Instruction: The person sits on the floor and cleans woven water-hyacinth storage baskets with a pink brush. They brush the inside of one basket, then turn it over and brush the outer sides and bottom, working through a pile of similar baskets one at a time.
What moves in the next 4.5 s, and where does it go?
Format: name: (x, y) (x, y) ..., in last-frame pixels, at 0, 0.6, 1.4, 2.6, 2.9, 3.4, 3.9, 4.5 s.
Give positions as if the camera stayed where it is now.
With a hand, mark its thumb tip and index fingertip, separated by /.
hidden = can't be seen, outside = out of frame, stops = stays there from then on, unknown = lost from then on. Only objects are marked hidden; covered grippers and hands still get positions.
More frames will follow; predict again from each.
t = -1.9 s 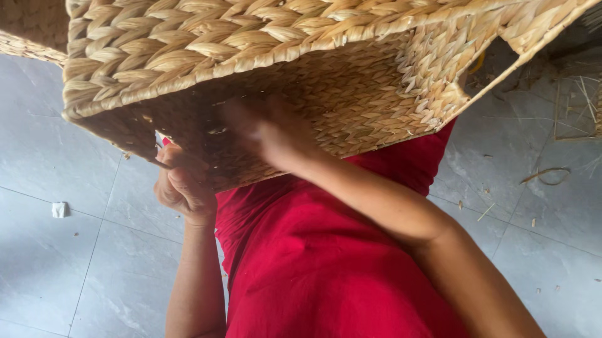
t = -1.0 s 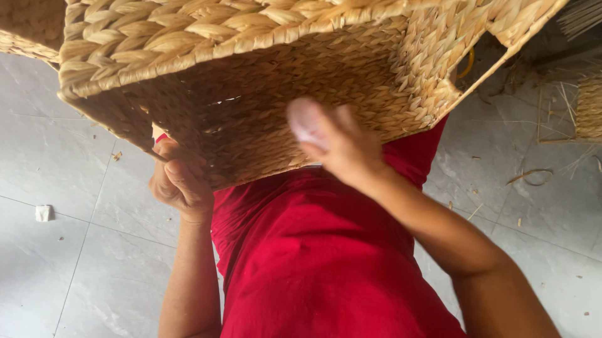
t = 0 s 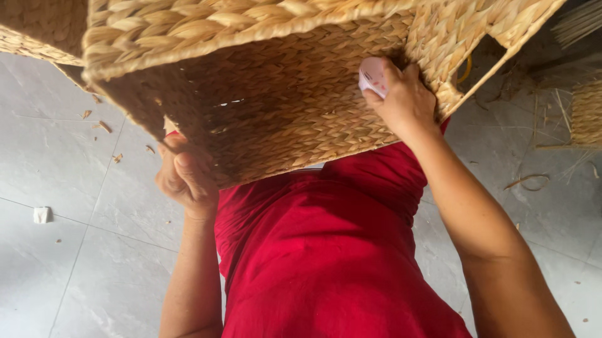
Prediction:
pink oval scrub brush: (375, 79) (263, 117) (233, 153) (357, 87) (222, 126) (366, 88) (243, 135) (294, 126)
left hand: (175, 156)/(202, 161) (172, 151)/(198, 158) (172, 147)/(197, 147) (181, 144)/(204, 149) (178, 139)/(203, 148) (185, 132)/(206, 134) (176, 137)/(195, 126) (180, 134)/(201, 129)
right hand: (362, 93)/(378, 61) (258, 135)/(253, 118) (237, 184)/(241, 148) (346, 101)/(367, 67) (230, 144)/(227, 114) (357, 101)/(377, 69) (246, 160)/(247, 118) (288, 151)/(296, 113)

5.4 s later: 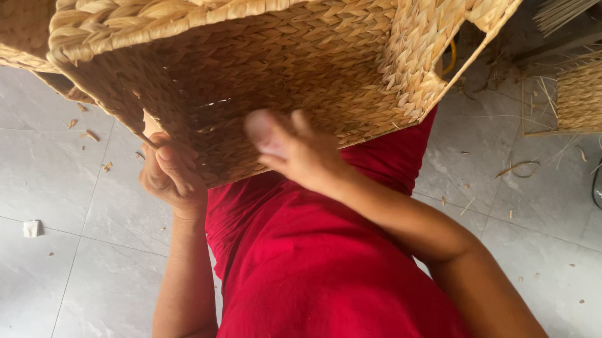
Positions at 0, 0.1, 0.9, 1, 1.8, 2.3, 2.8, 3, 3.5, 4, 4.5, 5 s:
rectangular woven water-hyacinth basket: (277, 75) (280, 74) (290, 73) (288, 74) (288, 76) (288, 71) (285, 72) (286, 71) (271, 74) (274, 69) (269, 76) (268, 71)
pink oval scrub brush: (266, 134) (259, 130) (220, 124) (260, 109) (246, 115) (299, 104) (304, 119) (377, 93) (274, 128) (323, 105) (357, 93) (258, 127)
left hand: (159, 149)/(187, 161) (158, 151)/(187, 160) (169, 152)/(196, 157) (169, 153)/(195, 156) (172, 153)/(198, 161) (176, 144)/(200, 152) (176, 146)/(200, 155) (175, 143)/(199, 150) (157, 150)/(184, 150) (156, 149)/(184, 157) (158, 153)/(184, 159) (168, 141)/(174, 145)
right hand: (264, 161)/(266, 120) (261, 154)/(258, 120) (229, 155)/(215, 129) (259, 125)/(251, 109) (246, 135)/(240, 119) (293, 125)/(303, 87) (303, 144)/(303, 101) (368, 110)/(382, 67) (276, 155)/(276, 112) (314, 127)/(329, 84) (351, 114)/(358, 75) (261, 150)/(261, 108)

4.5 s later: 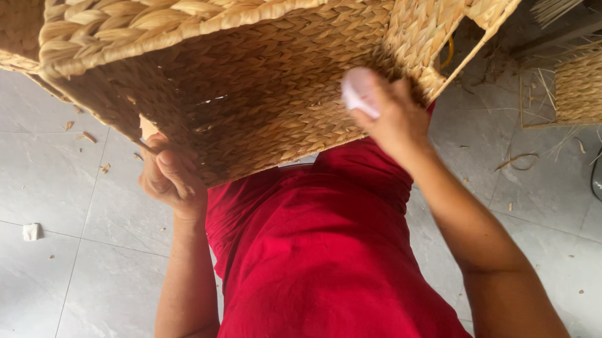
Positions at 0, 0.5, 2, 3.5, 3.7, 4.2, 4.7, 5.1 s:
rectangular woven water-hyacinth basket: (273, 75) (271, 71) (299, 59) (305, 83) (304, 76) (305, 79) (293, 58) (281, 26)
pink oval scrub brush: (362, 93) (261, 127) (331, 102) (325, 104) (262, 147) (332, 109) (317, 109) (266, 138)
left hand: (159, 154)/(186, 159) (170, 142)/(175, 145) (203, 30)/outside (242, 148)/(200, 126) (240, 146)/(194, 121) (244, 145)/(200, 122) (243, 143)/(197, 114) (238, 141)/(190, 114)
right hand: (355, 114)/(363, 74) (264, 150)/(264, 107) (326, 121)/(338, 85) (320, 121)/(330, 85) (267, 168)/(266, 127) (328, 123)/(327, 90) (319, 121)/(312, 104) (264, 157)/(259, 122)

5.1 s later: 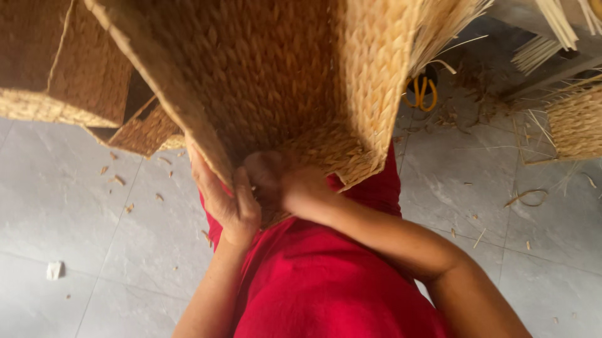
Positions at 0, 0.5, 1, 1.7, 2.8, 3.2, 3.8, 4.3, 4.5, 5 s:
rectangular woven water-hyacinth basket: (273, 75) (257, 55) (245, 54) (247, 56) (248, 60) (258, 56) (265, 52) (292, 26) (298, 31) (306, 78)
pink oval scrub brush: (264, 172) (319, 134) (293, 145) (292, 147) (272, 161) (311, 141) (316, 135) (317, 127) (319, 128) (325, 134)
left hand: (236, 171)/(193, 146) (233, 168)/(190, 143) (230, 168)/(188, 142) (229, 167)/(185, 143) (227, 169)/(184, 144) (236, 174)/(194, 148) (268, 198)/(274, 189) (282, 168)/(287, 164) (280, 169)/(283, 159) (227, 167)/(226, 155)
right hand: (262, 189)/(258, 157) (314, 152)/(313, 134) (294, 159)/(291, 132) (298, 161)/(277, 141) (270, 186)/(269, 165) (305, 156)/(307, 135) (309, 148)/(321, 119) (315, 133)/(324, 106) (316, 134)/(324, 108) (332, 136)/(332, 111)

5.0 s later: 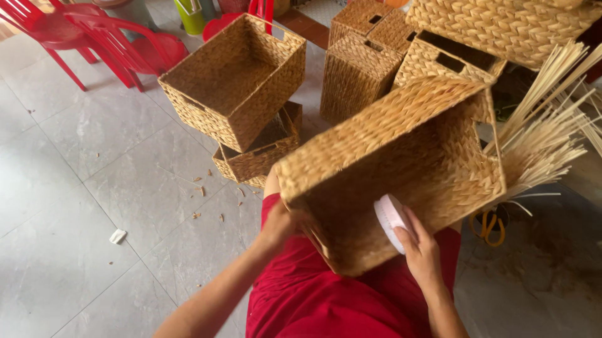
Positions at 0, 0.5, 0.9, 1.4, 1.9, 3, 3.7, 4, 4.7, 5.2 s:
rectangular woven water-hyacinth basket: (395, 174) (388, 175) (373, 193) (366, 199) (363, 199) (358, 200) (367, 194) (372, 192) (374, 188) (375, 185)
pink oval scrub brush: (394, 223) (375, 226) (308, 225) (380, 227) (308, 223) (384, 244) (346, 229) (414, 232) (408, 228) (385, 188)
left hand: (303, 214)/(306, 205) (281, 172)/(281, 170) (286, 169)/(276, 142) (284, 192)/(280, 176) (282, 191)/(282, 181) (280, 193)/(284, 183) (283, 187)/(286, 174) (290, 181)/(288, 161) (290, 181)/(286, 157) (291, 172)/(289, 138)
right hand: (401, 227)/(407, 208) (380, 231)/(386, 212) (303, 244)/(315, 213) (375, 238)/(376, 222) (303, 243)/(306, 218) (376, 264)/(386, 233) (339, 243)/(339, 225) (407, 245)/(419, 222) (402, 239)/(408, 218) (376, 207)/(402, 180)

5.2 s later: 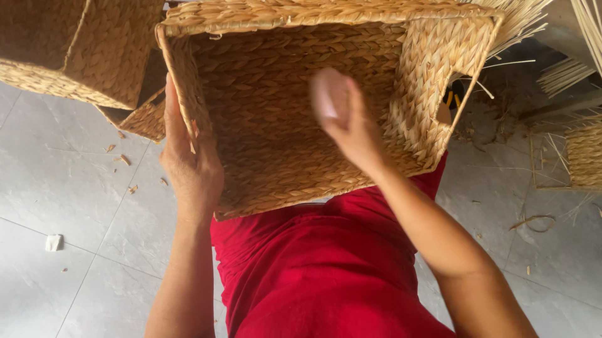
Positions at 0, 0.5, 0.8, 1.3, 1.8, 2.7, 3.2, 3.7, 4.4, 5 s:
pink oval scrub brush: (330, 97) (313, 61) (385, 51) (260, 78) (356, 75) (370, 101) (334, 87) (274, 75) (355, 53) (321, 72)
left hand: (196, 127)/(166, 79) (198, 123)/(171, 80) (205, 127)/(181, 78) (198, 132)/(172, 84) (206, 129)/(179, 84) (203, 132)/(180, 83) (199, 129)/(170, 84) (202, 135)/(176, 83) (206, 130)/(184, 86) (203, 130)/(175, 85)
right hand: (326, 123)/(349, 80) (313, 79)/(322, 35) (372, 61)/(416, 29) (267, 96)/(271, 51) (342, 94)/(377, 48) (350, 121)/(386, 75) (327, 103)/(335, 72) (275, 100)/(282, 55) (340, 69)/(378, 32) (306, 96)/(340, 52)

